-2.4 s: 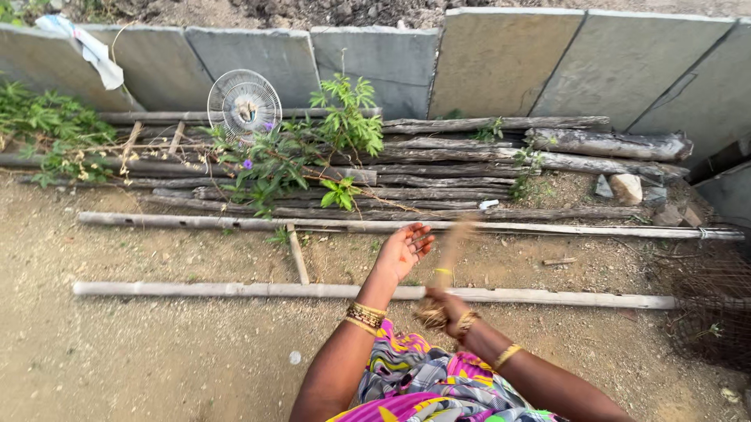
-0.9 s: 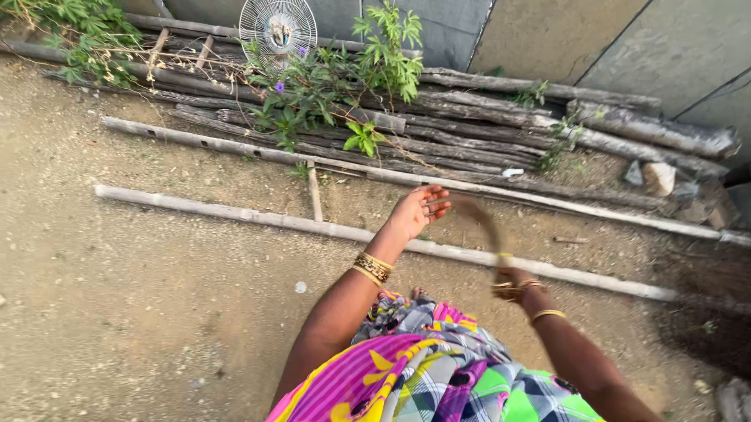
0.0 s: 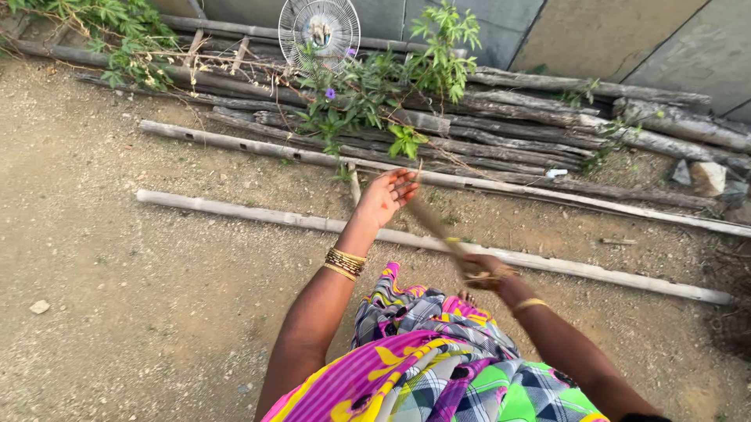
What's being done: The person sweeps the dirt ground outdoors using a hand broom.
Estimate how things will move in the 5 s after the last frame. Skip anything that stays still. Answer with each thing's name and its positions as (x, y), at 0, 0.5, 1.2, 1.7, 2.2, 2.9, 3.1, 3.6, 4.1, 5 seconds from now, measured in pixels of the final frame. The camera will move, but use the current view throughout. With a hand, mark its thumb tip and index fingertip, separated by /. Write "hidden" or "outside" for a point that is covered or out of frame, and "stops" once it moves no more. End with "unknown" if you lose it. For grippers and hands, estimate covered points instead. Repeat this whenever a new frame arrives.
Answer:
straw hand broom with yellow band: (442, 233) (461, 229) (467, 221) (333, 215) (300, 222) (283, 215) (257, 203) (290, 193) (289, 222) (398, 243)
left hand: (394, 173)/(403, 173) (377, 168)/(387, 166) (344, 181)/(351, 177) (326, 156)/(336, 153) (271, 162)/(280, 159) (235, 177)/(242, 173) (234, 172)/(242, 167) (248, 166)/(255, 163) (281, 164)/(290, 161) (328, 179)/(338, 181)
right hand: (462, 251)/(459, 258) (441, 242)/(438, 250) (458, 240)/(454, 249) (364, 232)/(361, 240) (305, 238)/(306, 246) (278, 235)/(278, 245) (259, 213)/(261, 220) (310, 208)/(319, 212) (316, 234)/(321, 241) (396, 290)/(409, 292)

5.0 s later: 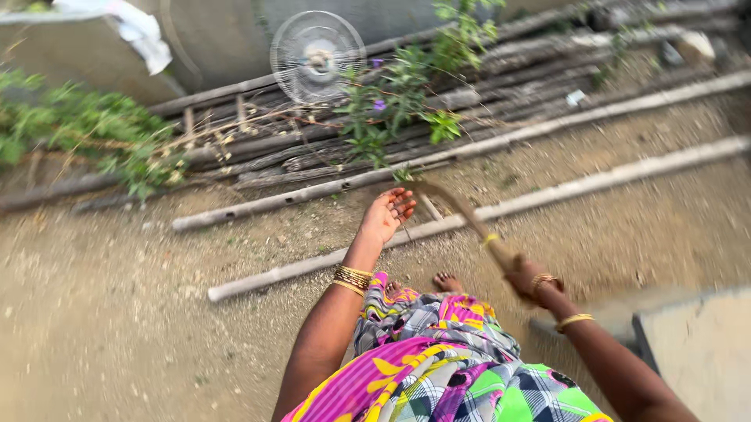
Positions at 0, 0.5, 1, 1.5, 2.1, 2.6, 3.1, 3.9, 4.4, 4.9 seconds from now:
straw hand broom with yellow band: (479, 227) (568, 308) (435, 304) (461, 338) (459, 364) (393, 339) (351, 323) (388, 372) (408, 399) outside
left hand: (391, 194)/(401, 192) (430, 212)/(440, 215) (415, 238)/(425, 243) (391, 261)/(400, 265) (377, 259)/(386, 264) (357, 249)/(366, 255) (354, 262)/(362, 268) (367, 287)/(375, 293) (386, 310)/(394, 317) (413, 336)/(420, 342)
right hand: (500, 273)/(511, 271) (523, 348)/(533, 355) (444, 373)/(457, 364) (433, 373)/(439, 381) (420, 411)/(435, 415) (370, 416)/(394, 406) (328, 377)/(341, 375) (346, 408)/(355, 414) outside outside

